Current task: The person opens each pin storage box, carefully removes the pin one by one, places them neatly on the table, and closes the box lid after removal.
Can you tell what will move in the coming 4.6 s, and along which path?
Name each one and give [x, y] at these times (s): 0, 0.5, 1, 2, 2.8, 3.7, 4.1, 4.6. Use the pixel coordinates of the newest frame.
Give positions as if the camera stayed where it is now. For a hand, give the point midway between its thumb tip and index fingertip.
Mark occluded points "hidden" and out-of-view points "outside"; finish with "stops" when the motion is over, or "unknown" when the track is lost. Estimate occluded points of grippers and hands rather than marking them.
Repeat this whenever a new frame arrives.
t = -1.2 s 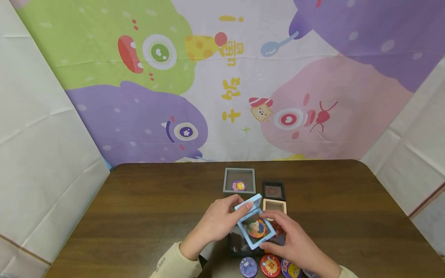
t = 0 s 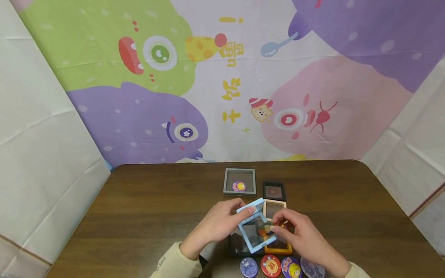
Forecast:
light blue pin box: [255, 227] [255, 228] [257, 230] [257, 233] [258, 228] [262, 221] stops
green and orange round pin: [268, 230] [291, 223] [303, 238] [304, 247] stops
left hand: [247, 208] [247, 209] [249, 211] [251, 214] [252, 222] [252, 207] stops
right hand: [267, 221] [284, 214] [291, 226] [287, 223] [267, 213] stops

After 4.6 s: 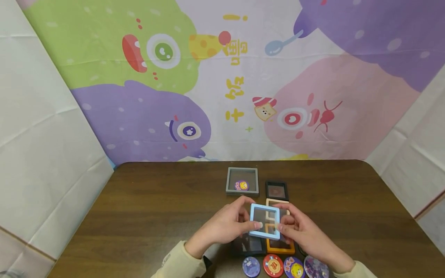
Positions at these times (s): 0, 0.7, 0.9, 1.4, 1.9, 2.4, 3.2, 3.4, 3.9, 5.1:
light blue pin box: [265, 221] [262, 218] [252, 208] [243, 206] stops
left hand: [255, 210] [251, 207] [242, 199] [235, 197] [234, 200] [229, 196] [227, 187] [228, 189] [227, 188] [221, 193]
right hand: [269, 211] [272, 209] [281, 206] [292, 220] stops

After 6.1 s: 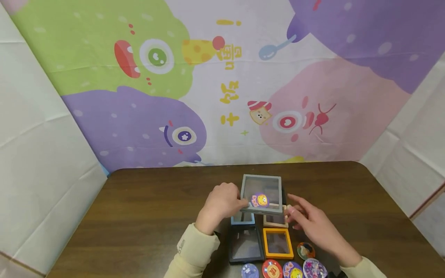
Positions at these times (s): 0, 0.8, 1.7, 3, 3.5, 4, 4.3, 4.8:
gray pin box: [261, 194] [263, 208] [263, 208] [272, 220] [263, 211] stops
small purple pin with yellow character: [259, 200] [262, 217] [263, 215] [273, 229] [294, 218] [302, 234] stops
left hand: [237, 202] [255, 206] [250, 197] [256, 200] [251, 196] [248, 193] [247, 194] [251, 199]
right hand: [281, 199] [278, 201] [277, 201] [268, 222] [288, 209] [296, 223] [296, 226] [287, 202]

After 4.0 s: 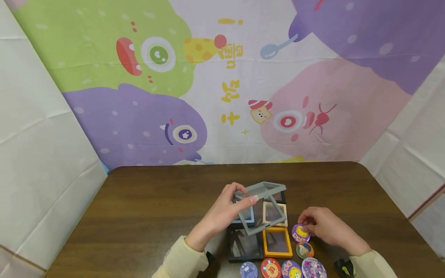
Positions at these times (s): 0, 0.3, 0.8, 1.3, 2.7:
gray pin box: [262, 207] [261, 207] [264, 208] [271, 214] [240, 180]
left hand: [248, 192] [248, 193] [251, 198] [259, 212] [225, 174]
right hand: [296, 222] [295, 225] [287, 201] [283, 202] [291, 221]

